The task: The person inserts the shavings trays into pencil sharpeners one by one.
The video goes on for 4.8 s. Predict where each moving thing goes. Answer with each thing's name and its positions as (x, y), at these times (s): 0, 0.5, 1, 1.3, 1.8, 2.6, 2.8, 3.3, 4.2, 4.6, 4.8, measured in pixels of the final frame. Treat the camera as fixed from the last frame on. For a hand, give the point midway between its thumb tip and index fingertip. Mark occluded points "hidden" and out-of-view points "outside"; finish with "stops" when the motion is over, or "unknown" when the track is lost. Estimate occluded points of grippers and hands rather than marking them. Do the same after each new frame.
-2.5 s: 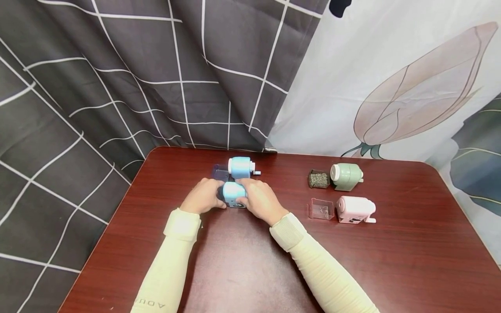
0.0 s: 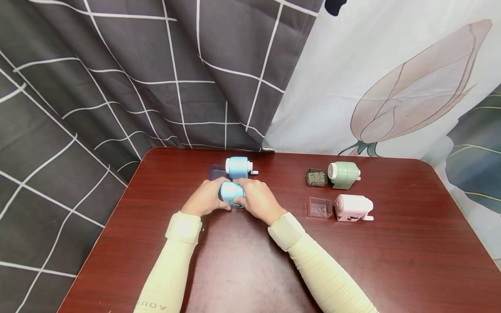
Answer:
clear pink shavings tray: (319, 208) (319, 208) (319, 208) (319, 208) (319, 208) (319, 208) (320, 207) (321, 208) (326, 210) stops
left hand: (233, 198) (233, 198) (227, 192) (222, 182) (270, 174) (310, 200) (315, 204) (319, 208) (325, 212) stops
right hand: (236, 192) (236, 192) (243, 188) (275, 178) (315, 177) (352, 195) (350, 199) (353, 207) stops

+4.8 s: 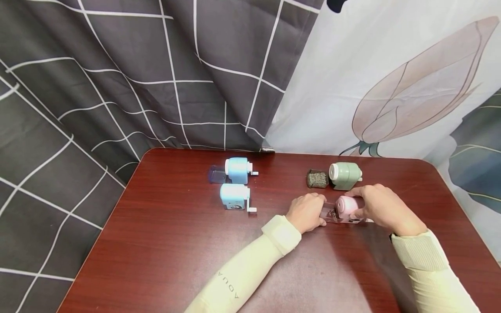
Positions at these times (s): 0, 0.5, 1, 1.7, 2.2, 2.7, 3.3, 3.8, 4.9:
left hand: (330, 214) (330, 214) (332, 214) (335, 216) (338, 217) (338, 217) (341, 217) (343, 214) (348, 213)

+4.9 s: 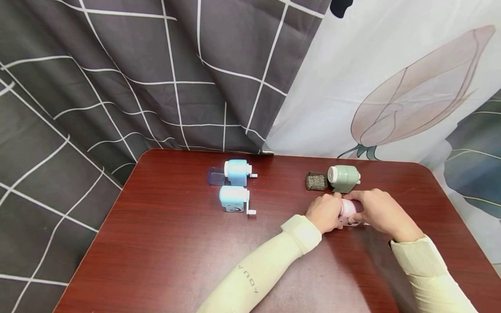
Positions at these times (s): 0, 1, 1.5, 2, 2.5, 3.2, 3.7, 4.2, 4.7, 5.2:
dark green tray with shavings: (316, 182) (319, 182) (321, 182) (319, 183) (321, 182) (325, 182) stops
left hand: (346, 215) (328, 190) (318, 177) (314, 180) (319, 184) (324, 186) (327, 187) stops
right hand: (353, 213) (349, 203) (354, 177) (347, 174) stops

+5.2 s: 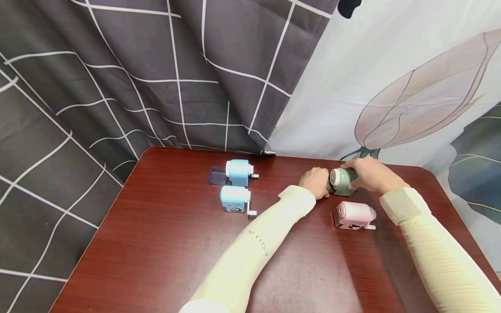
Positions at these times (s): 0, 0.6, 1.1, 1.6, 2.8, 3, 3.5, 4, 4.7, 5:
left hand: (332, 189) (331, 190) (332, 190) (336, 189) (338, 189) (339, 189) (339, 188) (337, 189) (270, 162) (215, 162)
right hand: (350, 178) (349, 178) (350, 178) (350, 179) (350, 179) (350, 179) (350, 179) (350, 179) (347, 175) (322, 174)

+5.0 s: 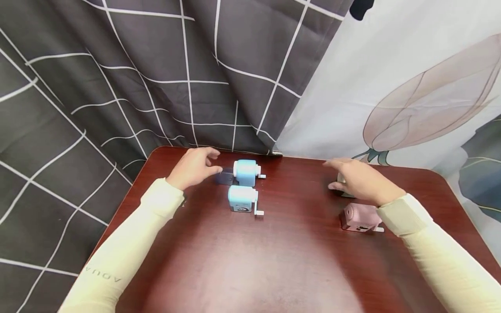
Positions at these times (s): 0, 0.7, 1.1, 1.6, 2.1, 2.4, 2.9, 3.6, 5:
left hand: (223, 162) (219, 171) (222, 172) (225, 175) (227, 174) (227, 175) (230, 176) (235, 176) (241, 178)
right hand: (330, 175) (262, 174) (248, 166) (249, 169) stops

